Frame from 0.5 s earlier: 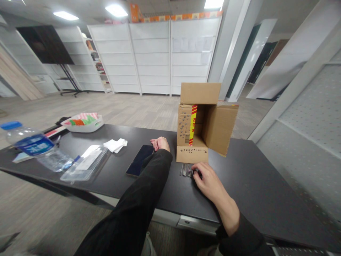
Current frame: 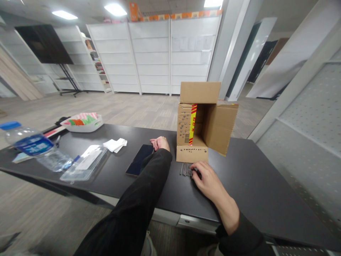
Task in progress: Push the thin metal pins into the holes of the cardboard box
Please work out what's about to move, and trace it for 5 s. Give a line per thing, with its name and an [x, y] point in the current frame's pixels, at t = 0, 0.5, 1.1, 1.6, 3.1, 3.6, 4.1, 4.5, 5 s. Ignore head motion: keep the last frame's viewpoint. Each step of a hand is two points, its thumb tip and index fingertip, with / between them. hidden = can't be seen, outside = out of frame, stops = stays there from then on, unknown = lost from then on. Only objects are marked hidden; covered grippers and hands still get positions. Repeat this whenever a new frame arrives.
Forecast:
left hand: [168, 144]/[159, 139] [167, 144]/[159, 138] [160, 144]/[154, 139] stops
right hand: [194, 171]/[190, 171] [195, 174]/[190, 171] [196, 179]/[190, 174] [195, 178]/[190, 174] [193, 177]/[185, 173] [193, 178]/[186, 175] [191, 178]/[185, 175] [190, 179]/[182, 172] [189, 179]/[181, 173]

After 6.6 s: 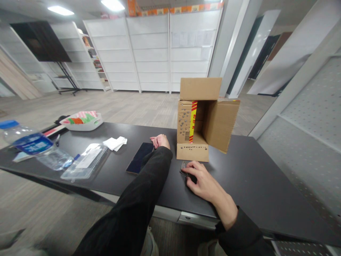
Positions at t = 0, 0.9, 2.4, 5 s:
right hand: [189, 179]/[180, 172] [195, 178]/[185, 172] [195, 179]/[184, 173] [178, 171]/[177, 170]

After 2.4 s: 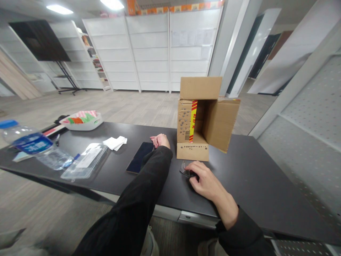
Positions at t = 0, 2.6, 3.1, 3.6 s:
right hand: [195, 178]/[184, 172] [178, 170]/[177, 169] [174, 169]/[174, 169] [177, 172]/[173, 170]

